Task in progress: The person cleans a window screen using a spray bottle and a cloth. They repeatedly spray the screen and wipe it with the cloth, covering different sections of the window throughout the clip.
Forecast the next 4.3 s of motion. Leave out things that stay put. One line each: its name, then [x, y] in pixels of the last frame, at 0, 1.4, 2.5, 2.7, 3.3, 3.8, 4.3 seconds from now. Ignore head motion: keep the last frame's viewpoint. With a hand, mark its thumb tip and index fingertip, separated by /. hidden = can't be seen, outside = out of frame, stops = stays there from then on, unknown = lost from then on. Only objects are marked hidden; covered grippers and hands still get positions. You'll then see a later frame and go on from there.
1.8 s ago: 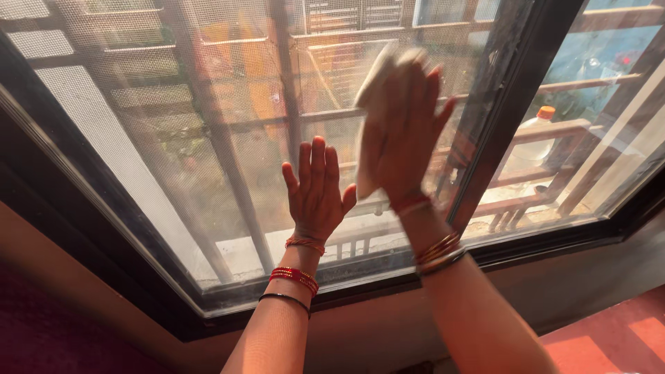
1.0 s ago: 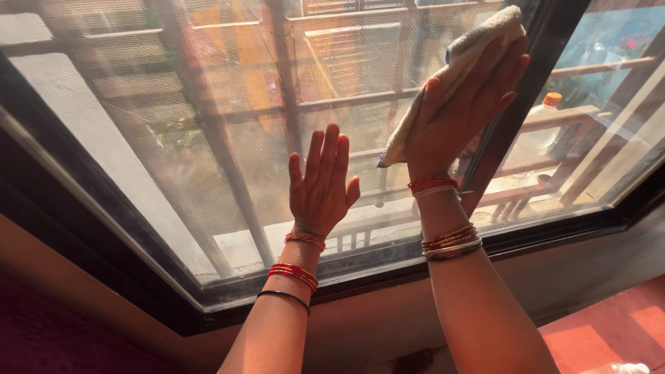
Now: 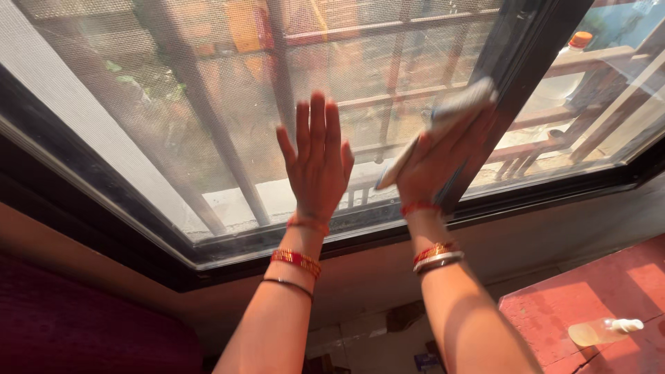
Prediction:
white cleaning cloth with blue trim: [439, 125] [379, 141] [436, 99] [390, 113] [422, 103] [432, 82] [380, 96]
left hand: [343, 139]/[327, 100] [353, 160]/[325, 135] [363, 170]/[325, 136] [362, 174]/[325, 137] [361, 173]/[323, 138] [359, 172]/[319, 135] [264, 162]/[199, 130]
right hand: [423, 132]/[481, 106] [361, 161]/[385, 130] [414, 117]/[464, 78] [374, 136]/[404, 97] [401, 119]/[447, 79] [414, 103]/[463, 52] [352, 114]/[393, 66]

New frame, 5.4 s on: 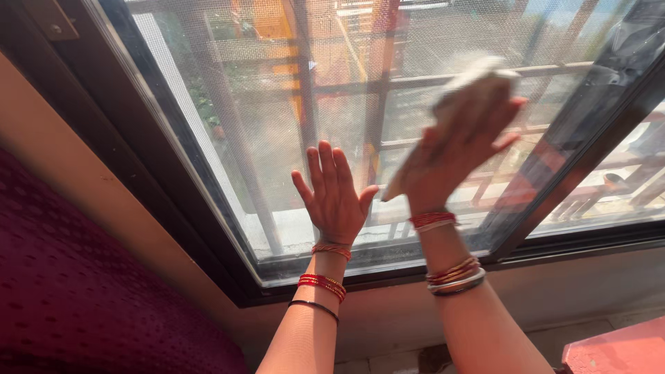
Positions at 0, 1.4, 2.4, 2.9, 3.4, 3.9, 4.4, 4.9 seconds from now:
white cleaning cloth with blue trim: [457, 112] [480, 156] [488, 217] [513, 168] [496, 207] [463, 246] [484, 221] [540, 132]
left hand: [374, 184]/[335, 148] [365, 176]/[330, 147] [368, 175]/[334, 147] [434, 199]/[428, 167] stops
right hand: [431, 134]/[481, 93] [464, 170]/[516, 140] [495, 210]/[530, 211] [499, 177]/[549, 161] [499, 201]/[530, 207] [480, 238]/[496, 250] [497, 215]/[527, 221] [537, 139]/[583, 124]

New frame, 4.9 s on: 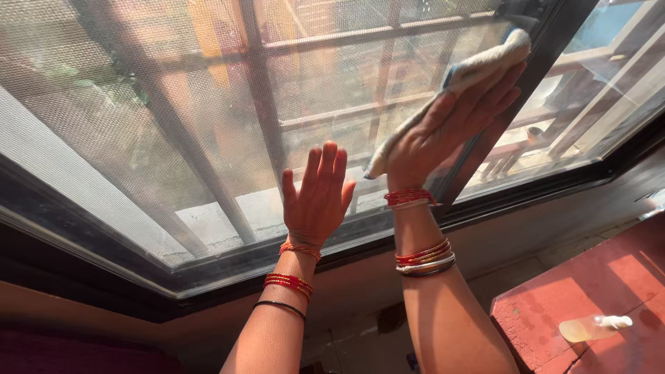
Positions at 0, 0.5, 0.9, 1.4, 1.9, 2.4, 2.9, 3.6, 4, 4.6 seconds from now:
white cleaning cloth with blue trim: [449, 93] [476, 101] [466, 119] [540, 24] [559, 6] [479, 149] [511, 84] [519, 56] [497, 94] [518, 72]
left hand: [352, 179]/[339, 147] [351, 180]/[337, 148] [381, 162]/[363, 128] [421, 132]/[406, 97] [420, 137]/[407, 101] [418, 138]/[405, 101] [420, 135]/[407, 99] stops
right hand: [446, 102]/[493, 79] [470, 105]/[517, 70] [458, 120]/[496, 82] [543, 41]/outside [558, 20]/outside [475, 151]/[515, 120] [507, 98]/[552, 55] [513, 74]/[559, 21] [494, 105]/[536, 64] [518, 75]/[570, 31]

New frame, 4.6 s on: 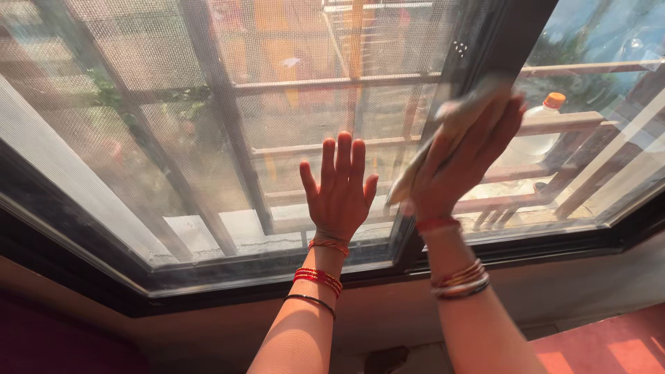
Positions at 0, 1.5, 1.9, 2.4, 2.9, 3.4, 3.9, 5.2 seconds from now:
white cleaning cloth with blue trim: [449, 130] [401, 226] [398, 244] [377, 259] [341, 260] [331, 216] [325, 174] [199, 240]
left hand: [373, 172]/[357, 138] [374, 172]/[357, 139] [374, 172]/[358, 139] [363, 176]/[358, 140] [302, 206]/[283, 176] [304, 208]/[287, 181] [307, 222]/[284, 187] [259, 222]/[189, 217]
right hand: [447, 132]/[496, 98] [386, 229]/[420, 212] [390, 239]/[427, 238] [375, 249]/[371, 249] [337, 254]/[367, 259] [318, 232]/[352, 207] [317, 193]/[329, 158] [313, 193]/[323, 156]

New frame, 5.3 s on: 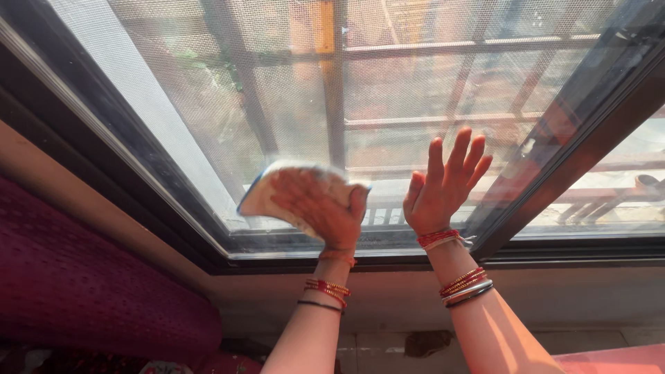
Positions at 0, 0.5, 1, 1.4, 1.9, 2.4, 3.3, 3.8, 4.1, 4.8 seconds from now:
white cleaning cloth with blue trim: [299, 197] [354, 168] [299, 162] [343, 126] [249, 190] [308, 138] [335, 185] [340, 210] [345, 207] [345, 203]
left hand: [364, 186]/[300, 169] [398, 178]/[378, 142] [378, 140]/[299, 120] [413, 130]/[367, 82] [277, 155]/[210, 165] [386, 136]/[325, 100] [390, 188]/[356, 158] [390, 219]/[357, 195] [387, 224]/[369, 194] [395, 207]/[361, 181]

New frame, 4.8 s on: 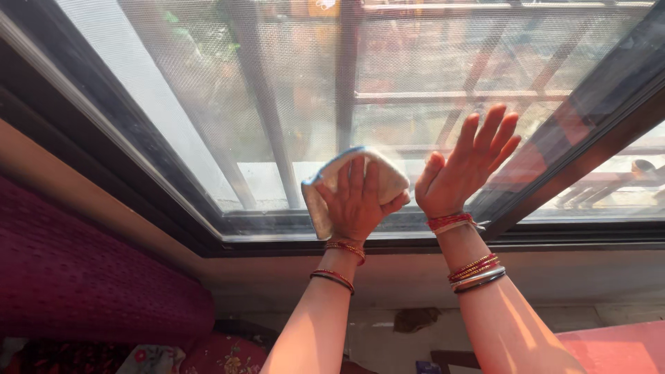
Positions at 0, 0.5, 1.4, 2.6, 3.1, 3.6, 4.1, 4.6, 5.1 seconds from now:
white cleaning cloth with blue trim: [353, 187] [352, 186] [346, 135] [394, 103] [138, 83] [313, 94] [140, 86] [325, 206] [356, 219]
left hand: [406, 193]/[372, 165] [405, 195]/[378, 159] [422, 132]/[367, 86] [468, 122]/[445, 52] [215, 50]/[105, 30] [399, 97]/[326, 42] [212, 63]/[111, 52] [373, 212]/[336, 192] [363, 207]/[325, 225]

